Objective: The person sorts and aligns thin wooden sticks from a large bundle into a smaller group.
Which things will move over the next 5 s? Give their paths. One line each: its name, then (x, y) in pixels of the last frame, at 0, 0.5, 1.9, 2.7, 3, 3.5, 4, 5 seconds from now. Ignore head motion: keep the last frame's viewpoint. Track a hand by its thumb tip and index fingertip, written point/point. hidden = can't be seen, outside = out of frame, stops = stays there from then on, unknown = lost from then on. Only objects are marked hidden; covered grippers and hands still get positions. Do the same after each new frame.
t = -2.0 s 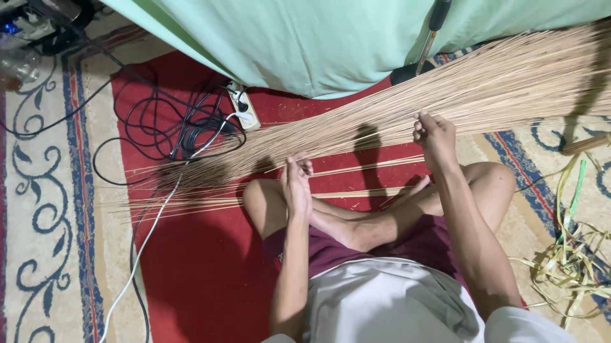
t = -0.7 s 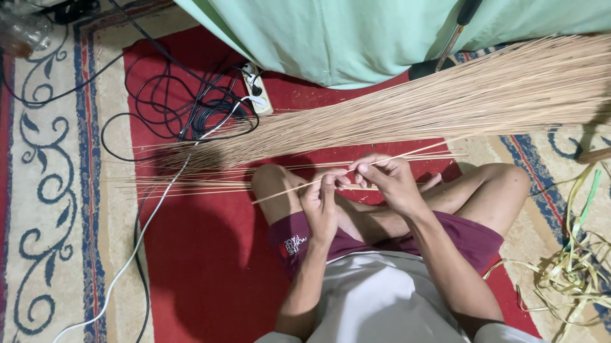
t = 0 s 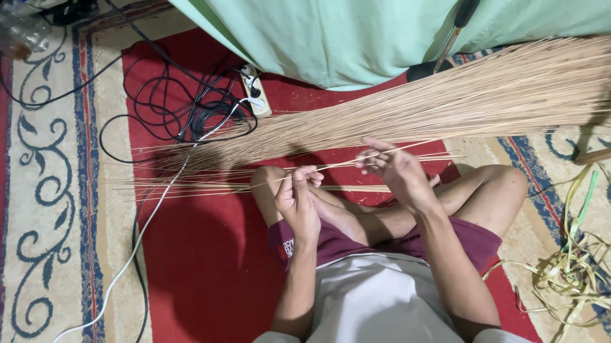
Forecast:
thin wooden stick: (420, 143) (409, 153) (368, 160) (370, 167) (370, 161) (342, 177) (339, 174) (313, 180)
left hand: (298, 171)/(314, 168) (322, 169)/(335, 169) (299, 175)/(320, 175) (305, 175)/(325, 173) (306, 174)/(323, 171) (316, 175)/(333, 177) (303, 174)/(325, 175) (318, 174)/(339, 174)
right hand: (398, 154)/(365, 139) (375, 154)/(363, 153) (374, 151)/(361, 147) (369, 161)/(361, 151) (383, 154)/(373, 145) (382, 165)/(373, 153) (401, 156)/(391, 144) (402, 165)/(391, 156)

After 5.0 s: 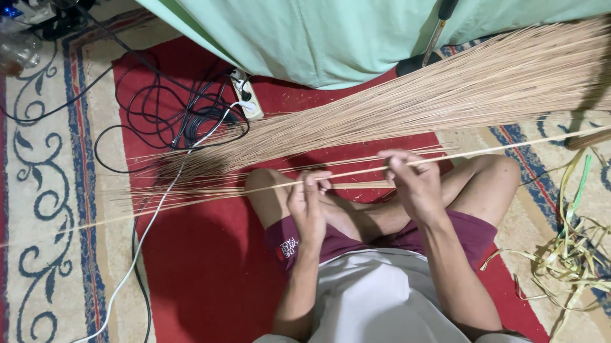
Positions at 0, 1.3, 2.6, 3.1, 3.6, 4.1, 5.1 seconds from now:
thin wooden stick: (305, 182) (252, 202) (251, 206) (266, 215) (250, 201) (208, 191) (186, 198)
left hand: (309, 176)/(331, 175) (322, 181)/(341, 181) (324, 183)/(339, 182) (330, 182)/(345, 182) (336, 182)/(353, 184) (336, 177)/(353, 179) (341, 177)/(351, 176)
right hand: (393, 163)/(382, 154) (396, 165)/(383, 164) (405, 165)/(395, 162) (365, 186)/(365, 196) (394, 167)/(383, 166) (401, 168)/(392, 166) (419, 160)/(401, 176)

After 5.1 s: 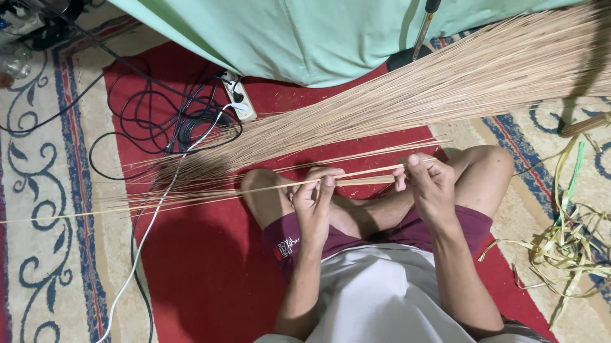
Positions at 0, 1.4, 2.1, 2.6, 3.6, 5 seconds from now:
thin wooden stick: (177, 202) (172, 194) (173, 171) (162, 180) (169, 172) (289, 168)
left hand: (332, 174)/(342, 173) (342, 174)/(357, 172) (349, 174)/(367, 174) (351, 173)/(365, 174) (352, 174)/(359, 174) (231, 172)/(225, 180)
right hand: (409, 153)/(392, 170) (398, 161)/(385, 176) (376, 183)/(372, 180) (380, 184)/(375, 179) (376, 179)/(372, 185) (448, 133)/(457, 135)

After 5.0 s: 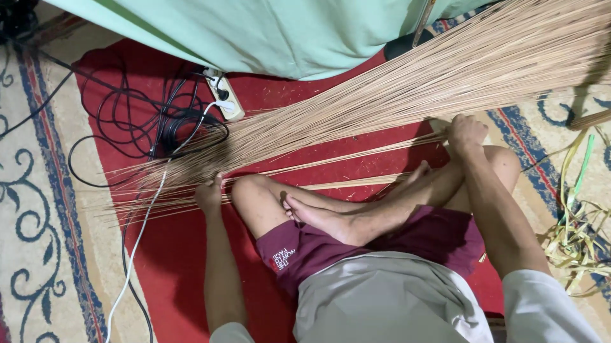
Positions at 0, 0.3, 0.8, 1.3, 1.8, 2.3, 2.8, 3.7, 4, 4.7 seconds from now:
thin wooden stick: hidden hidden hidden hidden (426, 110) (447, 126) (426, 148) (428, 162) (421, 167) (388, 176)
left hand: (222, 175)/(216, 183) (288, 163)/(284, 157) (316, 167)/(311, 161) (307, 146)/(299, 145) (274, 142)/(249, 132) (287, 163)/(265, 143) (275, 208)/(280, 189) (302, 204)/(316, 197) (299, 203)/(315, 194) (291, 210)/(313, 198)
right hand: (449, 125)/(458, 127) (443, 128)/(453, 122) (395, 123)/(397, 129) (391, 110)/(394, 119) (412, 97)/(413, 107) (375, 133)/(365, 128) (354, 163)/(348, 171) (352, 176)/(337, 172) (351, 177)/(338, 166) (357, 177)/(343, 167)

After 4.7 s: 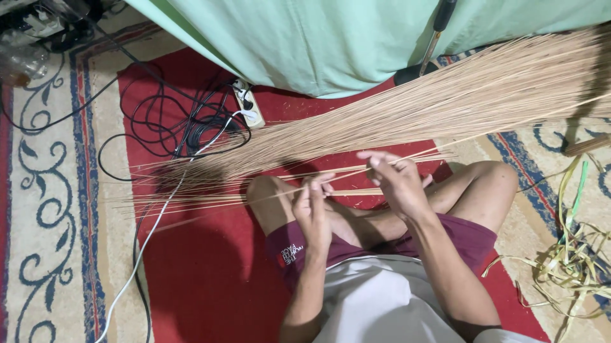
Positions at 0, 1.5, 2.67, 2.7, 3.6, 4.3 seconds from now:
thin wooden stick: (401, 159) (347, 179) (326, 184) (326, 185) (330, 189) (331, 190)
left hand: (314, 182)/(333, 175) (311, 179)/(332, 178) (317, 181)/(334, 180) (317, 181)/(334, 181) (338, 185)/(354, 181) (339, 186)/(352, 181)
right hand: (372, 162)/(360, 154) (383, 169)/(376, 156) (390, 172)/(381, 162) (390, 172)/(381, 163) (379, 173)/(373, 180) (364, 183)/(357, 193)

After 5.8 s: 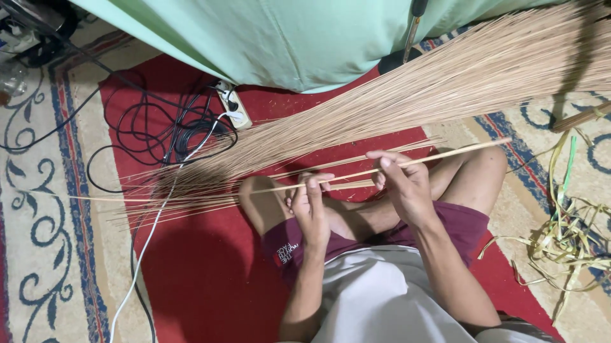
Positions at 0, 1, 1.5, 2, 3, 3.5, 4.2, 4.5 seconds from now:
thin wooden stick: (253, 192) (222, 211) (196, 216) (168, 214) (163, 214) (161, 226) (167, 237) (168, 230)
left hand: (310, 180)/(331, 178) (315, 183)/(335, 181) (321, 182)/(340, 178) (298, 186)/(319, 183) (291, 189)/(310, 184) (292, 190)/(311, 185) (302, 193)/(318, 187) (296, 190)/(314, 185)
right hand: (384, 162)/(370, 155) (385, 169)/(372, 170) (382, 170)/(372, 170) (388, 175)/(374, 168) (389, 176)/(381, 174) (395, 164)/(383, 166) (402, 159)/(390, 168) (393, 165)/(386, 168)

